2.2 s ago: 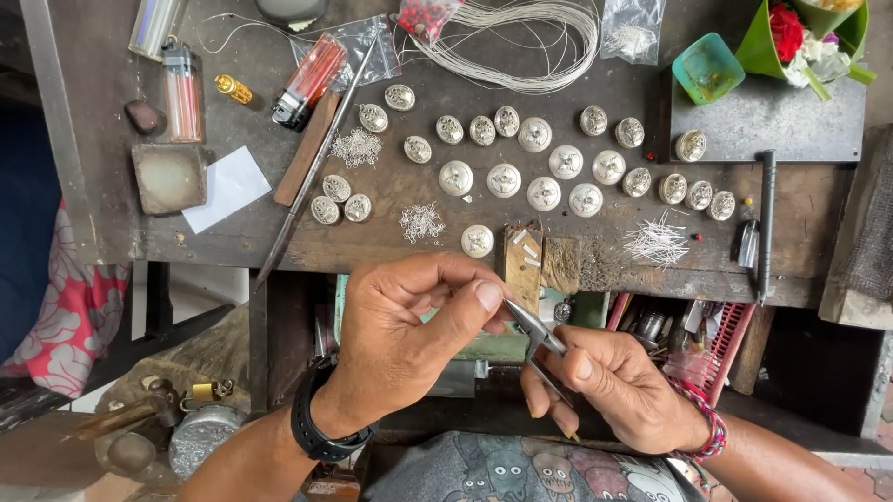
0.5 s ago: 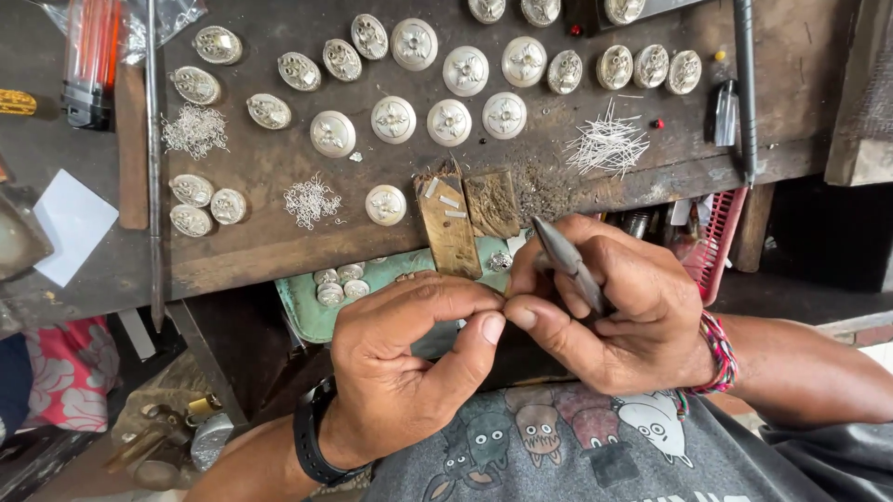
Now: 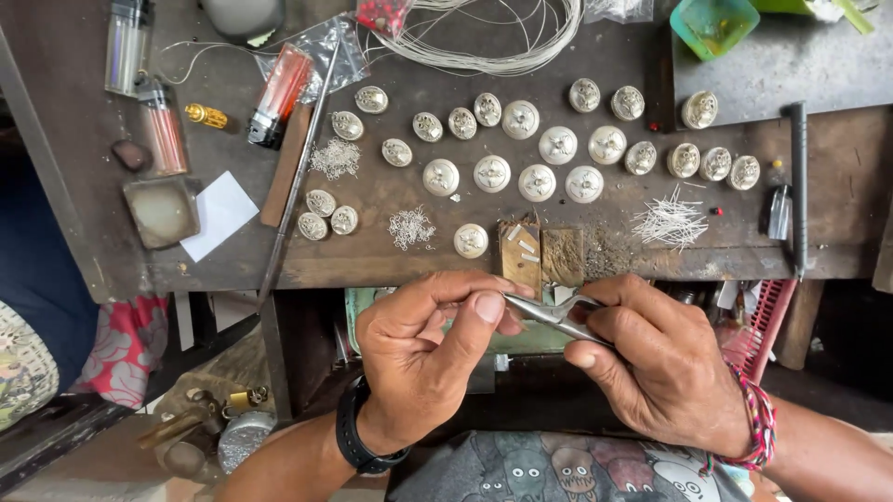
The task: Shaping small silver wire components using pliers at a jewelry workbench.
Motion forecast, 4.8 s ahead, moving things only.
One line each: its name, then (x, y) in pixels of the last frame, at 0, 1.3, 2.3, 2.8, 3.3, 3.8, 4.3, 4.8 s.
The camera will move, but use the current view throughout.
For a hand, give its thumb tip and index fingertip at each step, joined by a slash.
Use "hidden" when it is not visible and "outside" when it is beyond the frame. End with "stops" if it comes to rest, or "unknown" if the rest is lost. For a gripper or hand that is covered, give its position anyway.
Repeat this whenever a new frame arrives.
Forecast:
steel needle-nose pliers: (561, 319) (570, 339) (561, 331) (560, 326) (556, 327) (557, 335) (593, 329) (629, 326)
small silver wire piece: (502, 296) (510, 312) (505, 304) (504, 301) (503, 304) (505, 309) hidden hidden
left hand: (493, 297)/(507, 295) (514, 314)/(513, 295) (502, 315)/(493, 293) (488, 308)/(465, 281) (491, 312)/(466, 289) (492, 313)/(459, 293) (402, 286)/(358, 274) (381, 258)/(372, 268)
right hand: (579, 354)/(587, 328) (599, 364)/(605, 374) (576, 362)/(589, 350) (572, 359)/(582, 338) (568, 357)/(578, 339) (570, 361)/(587, 355) (605, 374)/(616, 365) (641, 387)/(636, 359)

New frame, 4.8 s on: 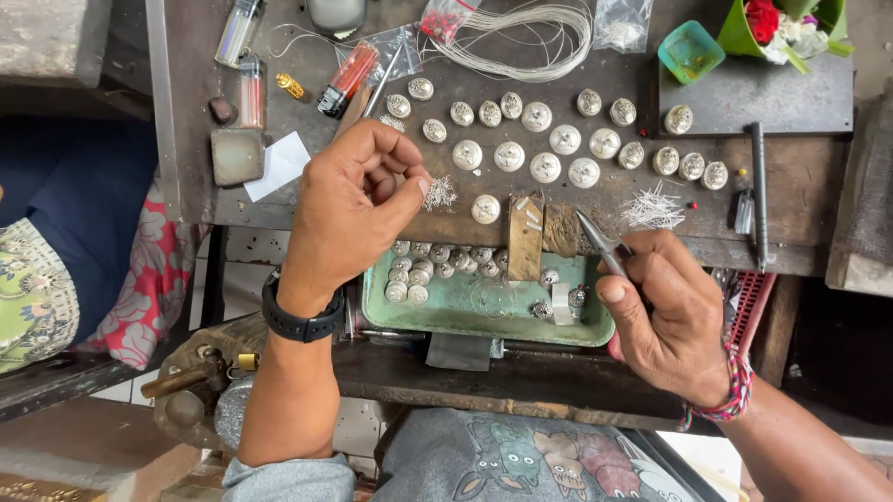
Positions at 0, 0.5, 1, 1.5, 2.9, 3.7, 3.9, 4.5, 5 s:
steel needle-nose pliers: (606, 248) (655, 237) (875, 141) (772, 187) (727, 216) (742, 193) (723, 180) (673, 293) (666, 273)
left hand: (420, 174)/(413, 176) (418, 163)/(419, 162) (554, 307)/(521, 298) (606, 359)/(546, 358) (595, 327)/(542, 340) (533, 298)/(515, 318) (542, 307)/(510, 328) (587, 333)/(534, 347) (594, 336)/(535, 340)
right hand: (611, 288)/(611, 284) (656, 278)/(654, 282) (868, 196)/(837, 204) (738, 215)/(779, 238) (715, 221)/(736, 235) (707, 227)/(692, 229) (727, 207)/(710, 230) (687, 326)/(720, 358) (678, 300)/(709, 325)

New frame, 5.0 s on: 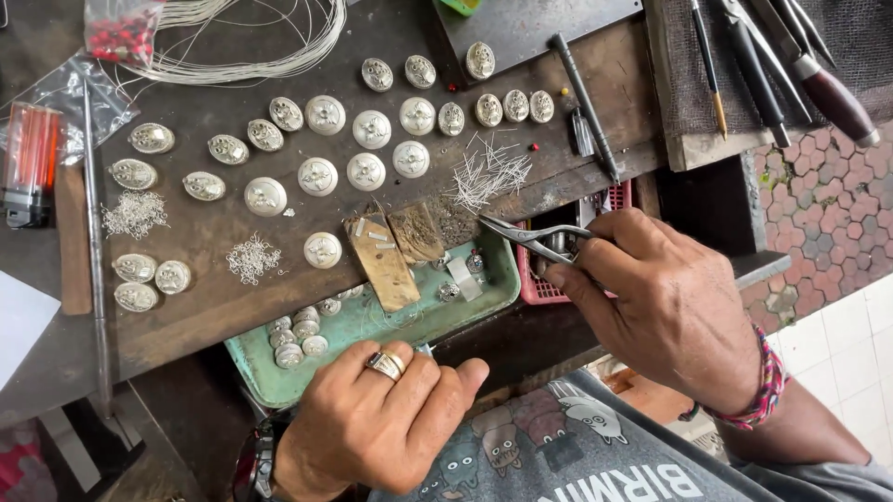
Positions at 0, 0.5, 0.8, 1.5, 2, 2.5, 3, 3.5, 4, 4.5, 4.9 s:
steel needle-nose pliers: (536, 241) (537, 238) (535, 237) (538, 242) (494, 304) (522, 267) (409, 343) (411, 352) (413, 349) (403, 365) (396, 355)
small silver wire piece: hidden hidden hidden (469, 219) (403, 317) hidden hidden hidden hidden hidden hidden
left hand: (492, 367)/(434, 400) (490, 366)/(430, 394) (486, 364)/(431, 395) (467, 353)/(428, 354) (402, 319)/(392, 308) (361, 347)/(363, 334) (317, 357)/(317, 337) (324, 372)/(315, 353) (325, 370)/(322, 352) (289, 411)/(286, 389) (270, 400)/(280, 381)
right hand: (558, 269)/(594, 278) (551, 264)/(595, 279) (553, 266)/(594, 277) (560, 268)/(597, 275) (549, 301)/(577, 310) (545, 321)/(562, 293) (438, 356)/(474, 366) (435, 359)/(470, 372) (433, 358)/(471, 372) (410, 403)/(442, 395) (406, 396)/(437, 378)

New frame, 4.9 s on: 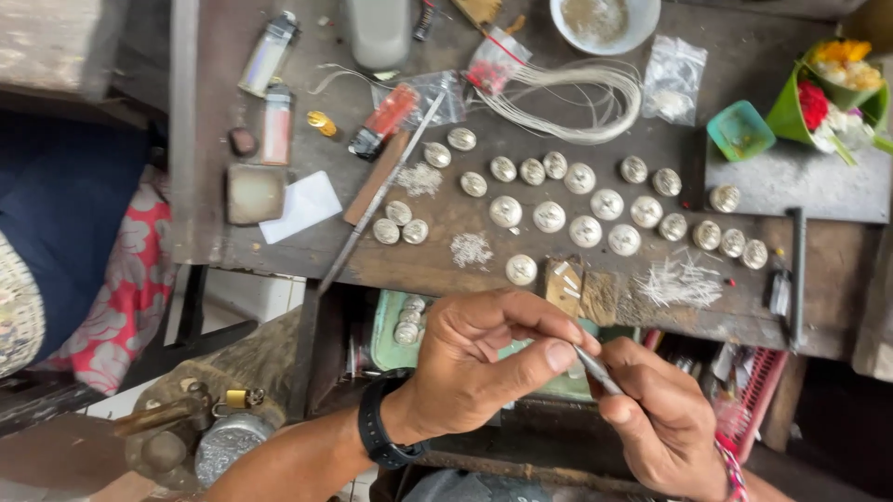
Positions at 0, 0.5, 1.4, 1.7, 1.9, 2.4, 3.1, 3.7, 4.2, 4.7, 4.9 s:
steel needle-nose pliers: (601, 375) (609, 373) (628, 387) (618, 376) (608, 372) (619, 379) (613, 364) (613, 363) (646, 380) (651, 377) (645, 373)
small silver wire piece: hidden hidden (590, 360) (585, 342) (580, 337) (584, 350) (580, 336) (578, 331) (589, 354) (598, 354) (597, 347)
left hand: (567, 348)/(577, 340) (581, 353)/(588, 339) (586, 365)/(592, 349) (585, 359)/(587, 340) (587, 355)/(586, 339) (586, 355)/(587, 346) (585, 350)/(593, 329) (581, 341)/(588, 328) (590, 359)/(602, 351) (592, 359)/(606, 349) (597, 356)/(608, 343)
right hand: (614, 408)/(617, 413) (620, 398)/(625, 384) (659, 408)/(664, 437) (633, 401)/(640, 417) (615, 398)/(622, 397) (657, 400)/(668, 434) (616, 391)/(623, 371) (625, 391)/(628, 383) (672, 401)/(698, 412) (681, 399)/(700, 414) (675, 398)/(677, 412)

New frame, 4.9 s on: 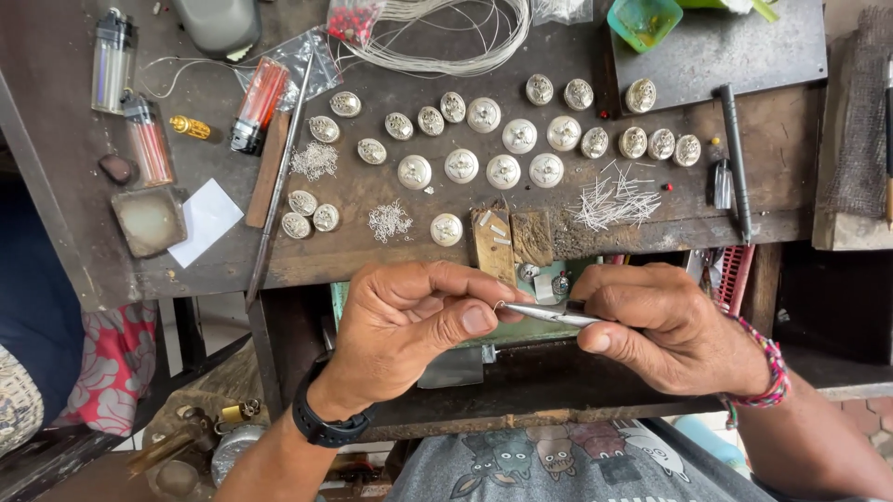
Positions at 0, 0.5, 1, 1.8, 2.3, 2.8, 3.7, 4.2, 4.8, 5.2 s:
steel needle-nose pliers: (561, 317) (543, 322) (536, 325) (535, 324) (531, 316) (525, 322) (532, 323) (531, 323) (520, 326) (519, 330)
small silver wire piece: (500, 304) (486, 302) (480, 302) (480, 299) (472, 291) (472, 294) stops
left hand: (491, 316)/(505, 299) (480, 315)/(488, 296) (464, 299)/(490, 299) (464, 298)/(489, 298) (456, 295)/(472, 294) (454, 286)/(476, 286) (458, 291)/(463, 281) (458, 289)/(461, 284) (447, 292)/(452, 283) (445, 295)/(442, 284)
right hand: (587, 338)/(602, 348) (557, 347)/(589, 354) (551, 350)/(571, 357) (550, 350)/(569, 353) (542, 339)/(557, 339) (543, 339)/(535, 375) (568, 336)/(593, 380) (566, 338)/(593, 379) (543, 346)/(562, 382) (536, 355)/(545, 382)

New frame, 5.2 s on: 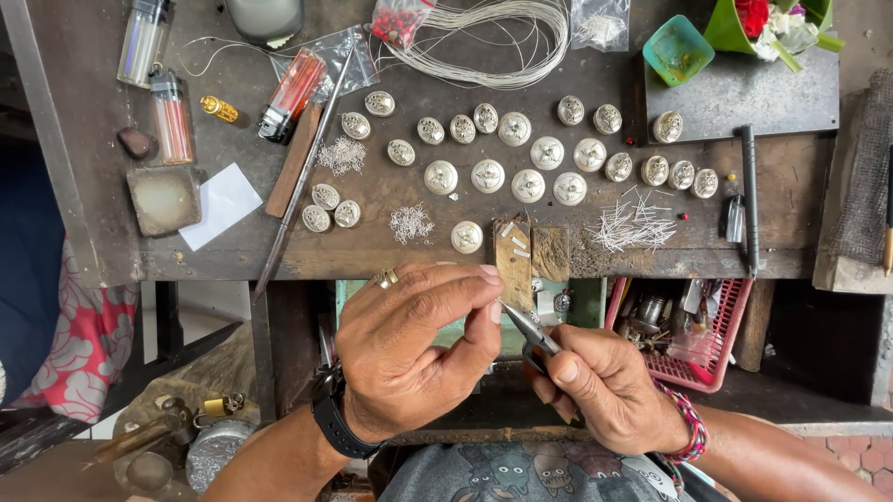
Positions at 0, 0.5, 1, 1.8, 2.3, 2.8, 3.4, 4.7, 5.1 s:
steel needle-nose pliers: (540, 339) (534, 331) (534, 329) (537, 319) (542, 318) (546, 316) (547, 316) (564, 330) (560, 331)
small silver wire piece: (501, 301) (491, 295) (492, 295) (490, 286) (496, 285) (500, 281) (501, 283) (513, 300) (512, 301)
left hand: (489, 295)/(491, 283) (481, 284)/(494, 299) (482, 287)/(494, 301) (477, 281)/(492, 283) (484, 282)/(497, 284) (490, 283)/(499, 283) (491, 292)/(497, 286) (518, 307)/(521, 286) (518, 310)/(519, 287)
right hand: (559, 365)/(560, 392) (558, 356)/(548, 390) (556, 355)/(563, 385) (548, 346)/(551, 334) (558, 343)/(561, 343) (560, 339)/(571, 349) (565, 339)/(561, 355) (587, 350)/(602, 359) (581, 353)/(590, 361)

